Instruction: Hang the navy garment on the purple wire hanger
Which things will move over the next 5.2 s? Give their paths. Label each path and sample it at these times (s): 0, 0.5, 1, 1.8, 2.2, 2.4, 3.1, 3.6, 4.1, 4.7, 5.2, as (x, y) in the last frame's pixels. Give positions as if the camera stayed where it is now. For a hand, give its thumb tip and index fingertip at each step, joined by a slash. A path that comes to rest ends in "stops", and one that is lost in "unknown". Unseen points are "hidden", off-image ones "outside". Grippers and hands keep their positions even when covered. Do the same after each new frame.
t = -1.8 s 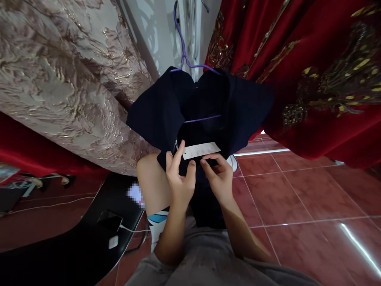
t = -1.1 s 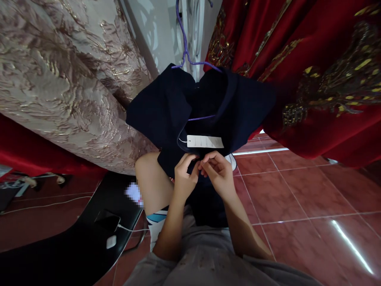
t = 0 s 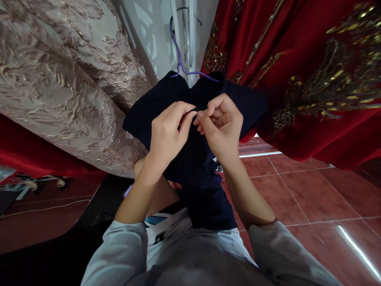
navy garment: (196, 147) (196, 133) (197, 161) (197, 184) (197, 181) (197, 187) (198, 173) (180, 165) (182, 161) (190, 163) (189, 159)
left hand: (199, 116)/(199, 117) (131, 128)/(134, 131) (173, 139)/(173, 141) (178, 152)/(190, 160) (169, 153)/(171, 159) (174, 150)/(181, 153) (182, 168)/(181, 162) (153, 175)/(154, 162) unknown
right hand: (199, 113)/(210, 117) (187, 151)/(181, 139) (213, 157)/(216, 144) (175, 165)/(175, 167) (201, 158)/(211, 163) (186, 164)/(188, 165) (203, 144)/(211, 145) (186, 115)/(180, 118) (191, 112)/(198, 122) (213, 121)/(227, 131) (214, 122)/(226, 132)

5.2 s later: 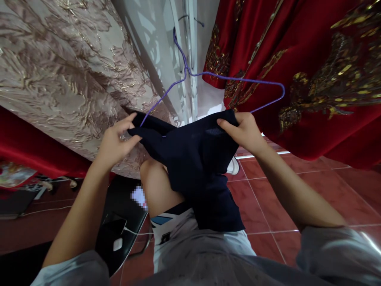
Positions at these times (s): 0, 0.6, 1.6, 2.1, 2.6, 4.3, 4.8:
navy garment: (193, 159) (198, 150) (200, 149) (201, 133) (201, 131) (188, 136) (189, 148)
purple wire hanger: (187, 73) (187, 73) (187, 73) (187, 73) (181, 74) (196, 38) (196, 76)
left hand: (143, 136)/(136, 138) (146, 104)/(151, 96) (147, 105)/(151, 99) (145, 86)/(139, 91) (150, 107)/(151, 111) (156, 128)/(151, 120) (157, 153)/(161, 151)
right hand: (217, 122)/(229, 132) (243, 127)/(243, 114) (260, 113)/(269, 85) unknown

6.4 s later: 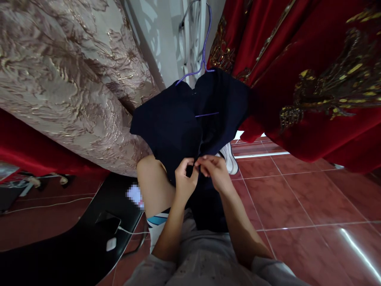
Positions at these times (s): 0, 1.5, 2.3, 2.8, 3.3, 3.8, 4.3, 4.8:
navy garment: (193, 143) (201, 160) (210, 176) (210, 184) (208, 171) (188, 164) (189, 157) (199, 157)
left hand: (196, 165)/(196, 164) (170, 147)/(173, 152) (209, 161)/(212, 164) (207, 149)/(209, 146) unknown
right hand: (201, 153)/(199, 162) (215, 153)/(214, 162) (227, 127)/(230, 121) (216, 144)/(192, 156) (226, 138)/(228, 138) (202, 131)/(198, 127) (217, 131)/(224, 134) (230, 127)/(236, 132)

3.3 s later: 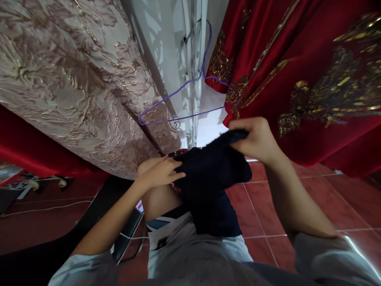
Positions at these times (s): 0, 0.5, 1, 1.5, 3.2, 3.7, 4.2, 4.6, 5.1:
navy garment: (208, 175) (189, 168) (190, 161) (199, 161) (208, 141) (215, 131) (196, 177) (187, 156) (193, 145)
purple wire hanger: (202, 75) (202, 75) (202, 75) (202, 75) (205, 75) (246, 23) (149, 164) (152, 96) (186, 69)
right hand: (225, 143)/(227, 143) (202, 135)/(198, 132) (217, 136)/(224, 139) (229, 132)/(235, 137) unknown

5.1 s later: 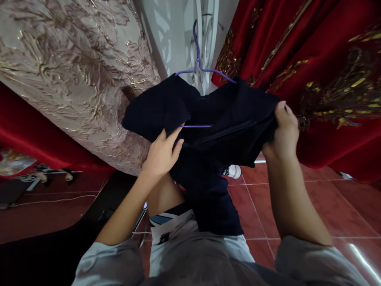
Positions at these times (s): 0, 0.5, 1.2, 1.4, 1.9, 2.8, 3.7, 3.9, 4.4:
navy garment: (199, 143) (202, 141) (203, 142) (204, 142) (201, 146) (201, 142) (211, 184) (212, 186) (203, 168)
left hand: (181, 140)/(184, 123) (194, 160)/(194, 157) (191, 164)/(178, 153) (198, 168)/(198, 161) (198, 159)/(197, 163) (150, 97)/(149, 100) (203, 151)/(207, 151) (203, 154)/(208, 159) (164, 151)/(166, 153)
right hand: (279, 101)/(269, 102) (206, 158)/(204, 166) (200, 160)/(203, 171) (197, 162)/(199, 172) (208, 98)/(204, 113) (190, 141)/(195, 148) (194, 162)/(198, 144) (198, 159)/(198, 161) (202, 119)/(197, 118)

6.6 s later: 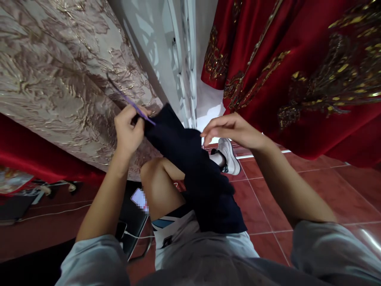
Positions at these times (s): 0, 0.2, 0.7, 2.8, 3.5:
navy garment: (196, 163) (186, 179) (192, 146) (189, 155) (191, 155)
purple wire hanger: (141, 114) (151, 149) (218, 70) (195, 72) (193, 69)
left hand: (148, 115)/(147, 120) (173, 142)/(163, 151) (129, 127)/(154, 123) (160, 160)/(157, 153) (147, 158)/(156, 152)
right hand: (212, 131)/(204, 133) (195, 145)/(191, 116) (229, 130)/(250, 87) (225, 123)/(240, 79) (236, 125)/(243, 79)

